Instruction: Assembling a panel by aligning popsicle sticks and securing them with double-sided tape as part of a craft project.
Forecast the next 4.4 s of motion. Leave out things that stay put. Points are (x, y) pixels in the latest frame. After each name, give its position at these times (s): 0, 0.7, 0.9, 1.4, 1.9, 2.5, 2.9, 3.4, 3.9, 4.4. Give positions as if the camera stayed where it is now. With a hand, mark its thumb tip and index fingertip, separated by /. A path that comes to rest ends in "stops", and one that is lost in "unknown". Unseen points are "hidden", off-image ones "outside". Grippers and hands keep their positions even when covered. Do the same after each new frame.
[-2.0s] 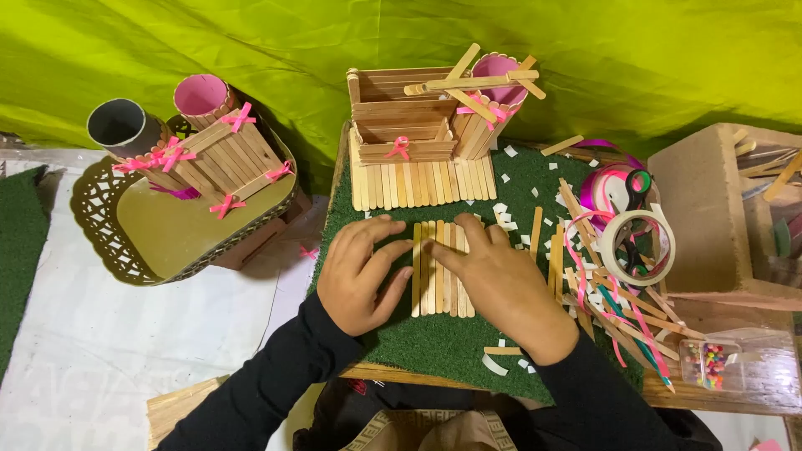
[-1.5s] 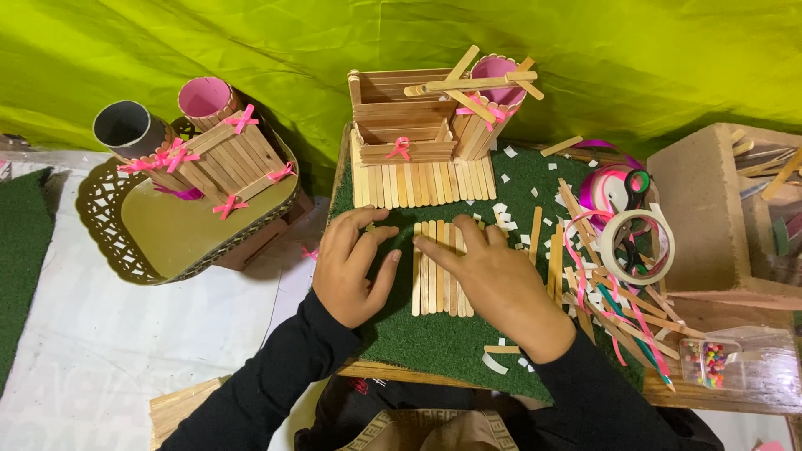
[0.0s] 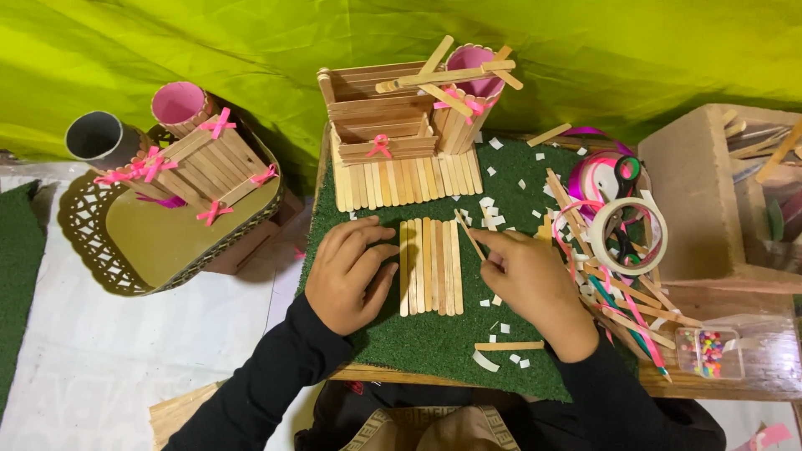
pale popsicle stick: (472, 238) (488, 229) (495, 229) hidden hidden (496, 239) (496, 239) (496, 239) (501, 249) (517, 230)
left hand: (395, 258)/(398, 251) (396, 258)/(399, 252) (396, 259)/(399, 252) (396, 259)/(399, 252) (397, 261)/(399, 253) (431, 325)/(431, 276) (431, 326)/(430, 278) (422, 328)/(432, 274) (383, 268)/(390, 268) (388, 258)/(395, 263)
right hand: (490, 267)/(474, 237) (507, 261)/(491, 230) (508, 257)/(496, 225) (468, 263)/(465, 222) (463, 265)/(463, 218) (463, 287)/(463, 249) (447, 314)/(441, 278) (449, 313)/(443, 276) (509, 256)/(512, 241) (535, 259)/(528, 243)

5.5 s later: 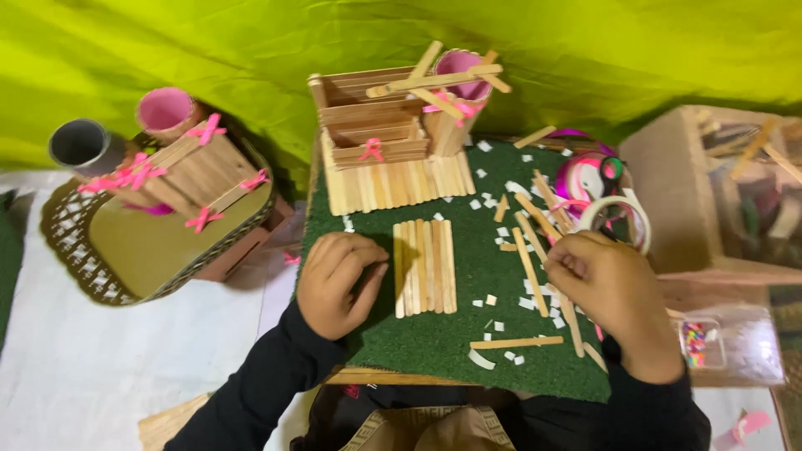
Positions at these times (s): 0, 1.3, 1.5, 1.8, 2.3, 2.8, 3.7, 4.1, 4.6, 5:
pale popsicle stick: (540, 222) (419, 239) (420, 230) (425, 226) (438, 221) (465, 266) (459, 269) stops
left hand: (382, 267)/(381, 257) (376, 239)/(383, 240) (381, 229)/(381, 227) (381, 228)/(387, 226) (385, 228)/(389, 215) (453, 316)/(451, 301) (452, 320)/(448, 303) (434, 310)/(439, 299) (368, 262)/(366, 254) (370, 256)/(381, 261)
right hand: (554, 273)/(553, 267) (451, 244)/(445, 234) (459, 237)/(454, 229) (465, 227)/(455, 224) (473, 242)/(464, 237) (475, 298)/(469, 262) (474, 297)/(468, 264) (465, 321)/(461, 281) (442, 320)/(433, 288) (494, 243)/(472, 233)

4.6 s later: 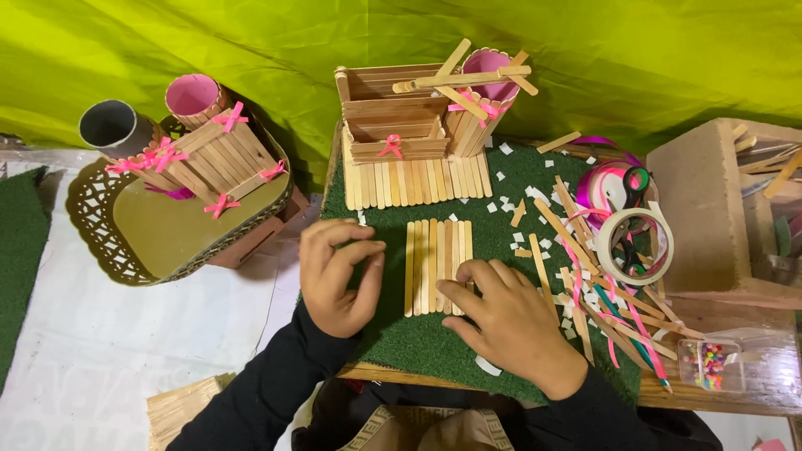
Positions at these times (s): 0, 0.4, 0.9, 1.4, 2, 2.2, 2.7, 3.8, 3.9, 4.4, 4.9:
left hand: (379, 257)/(378, 248) (382, 250)/(393, 256) (391, 253)/(401, 257) (408, 261)/(395, 273) (385, 258)/(397, 264) (381, 258)/(395, 264) (377, 257)/(395, 265) (381, 255)/(391, 263) (380, 256)/(390, 264) (380, 257)/(390, 263) (390, 258)/(398, 266)
right hand: (451, 319)/(444, 286) (508, 244)/(487, 232) (489, 237)/(477, 225) (480, 251)/(477, 236) (483, 252)/(474, 231) (491, 247)/(476, 232) (488, 246)/(471, 237) (484, 245)/(437, 230) (484, 246)/(432, 230) (478, 248)/(423, 224) (544, 282)/(559, 279)

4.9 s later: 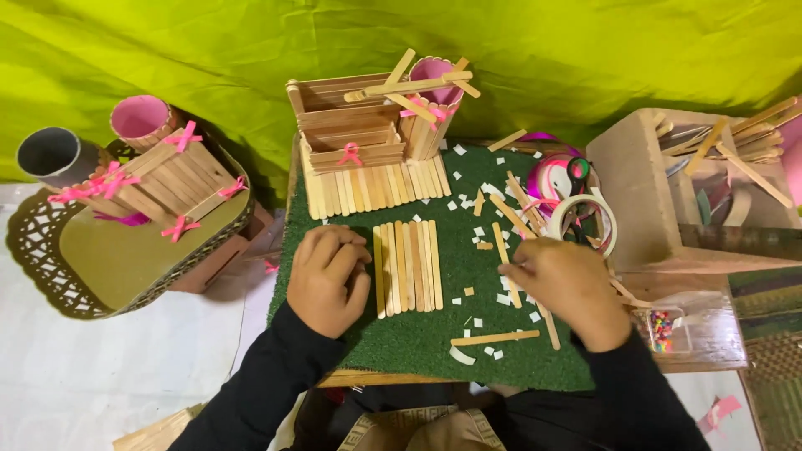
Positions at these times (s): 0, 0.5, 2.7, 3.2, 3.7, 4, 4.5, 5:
tan popsicle stick: (506, 264) (443, 240) (401, 239) (399, 241) (400, 241) (402, 239) (411, 238) (423, 226)
light popsicle stick: hidden hidden hidden hidden hidden (467, 422) (504, 243) (499, 241)
left hand: (357, 260)/(365, 268) (355, 257)/(365, 261) (355, 245)/(358, 251) (356, 247)/(359, 251) (356, 245)/(359, 253) (357, 255)/(358, 250) (363, 252)/(364, 253) (379, 227)/(384, 225)
right hand: (508, 271)/(521, 267) (471, 242)/(456, 235) unknown

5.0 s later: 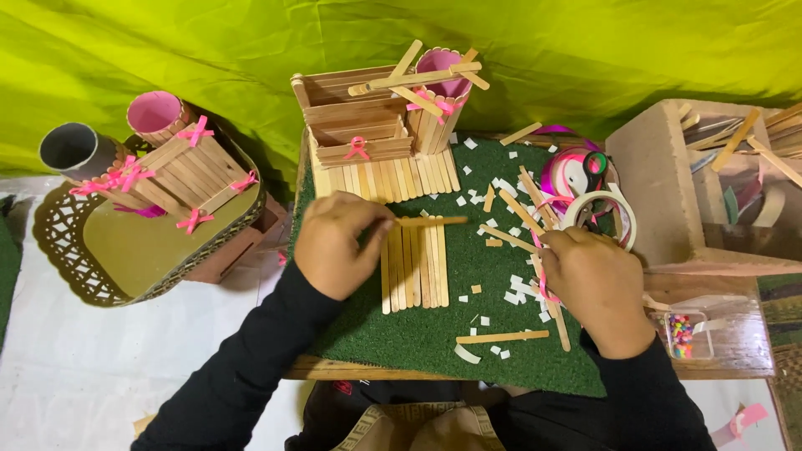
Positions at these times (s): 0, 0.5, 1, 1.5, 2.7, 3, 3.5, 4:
bunch of aligned popsicle sticks: (411, 266) (411, 266) (411, 266) (411, 266) (412, 261) (408, 264) (411, 266) (444, 262)
pale popsicle stick: (442, 262) (442, 262) (442, 262) (442, 262) (440, 260) (427, 264) (422, 268) hidden
tan popsicle stick: (429, 220) (373, 261) (384, 263) (385, 263) (393, 258) (393, 260) (391, 261) (427, 255)
light popsicle stick: (510, 238) (470, 230) (402, 226) (403, 225) (497, 240) (522, 243) (522, 243) hidden
left hand: (385, 220)/(391, 219) (325, 254)/(330, 259) (377, 231)/(380, 225) (372, 224)/(378, 218) (381, 268)/(378, 245) (390, 267)/(388, 252) (395, 274)/(384, 254) (418, 256)/(408, 257)
right hand: (551, 252)/(549, 244) (504, 239)/(494, 239) (427, 224)/(421, 223) (427, 222)/(420, 221) (447, 249)/(452, 247) (425, 251)/(436, 247) (402, 251)/(421, 248) (435, 240)/(438, 248)

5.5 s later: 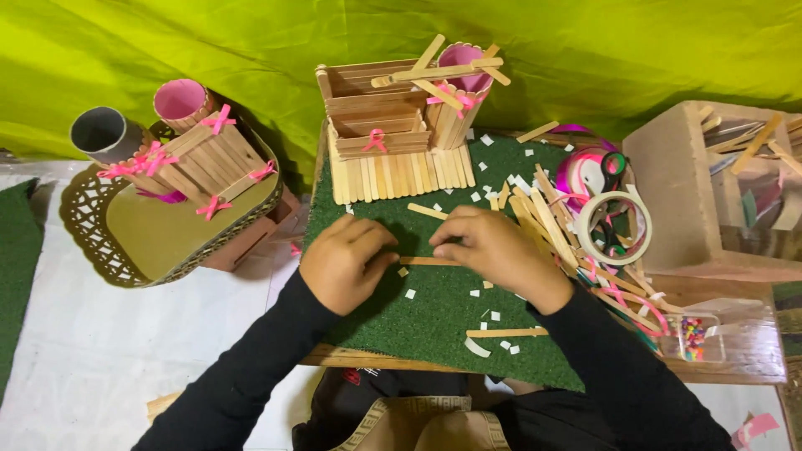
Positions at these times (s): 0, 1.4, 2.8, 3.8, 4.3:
tan popsicle stick: (429, 261) (449, 242) (444, 247) stops
light popsicle stick: (434, 213) (449, 222) stops
white double-sided tape roll: (614, 228) (623, 225) (606, 322) stops
left hand: (396, 256)/(390, 245) (412, 236)/(409, 231) (409, 240)/(404, 239) stops
right hand: (444, 257)/(437, 249) (580, 240)/(601, 214) (597, 217)/(609, 192) (593, 205)/(595, 198) (603, 213)/(615, 204)

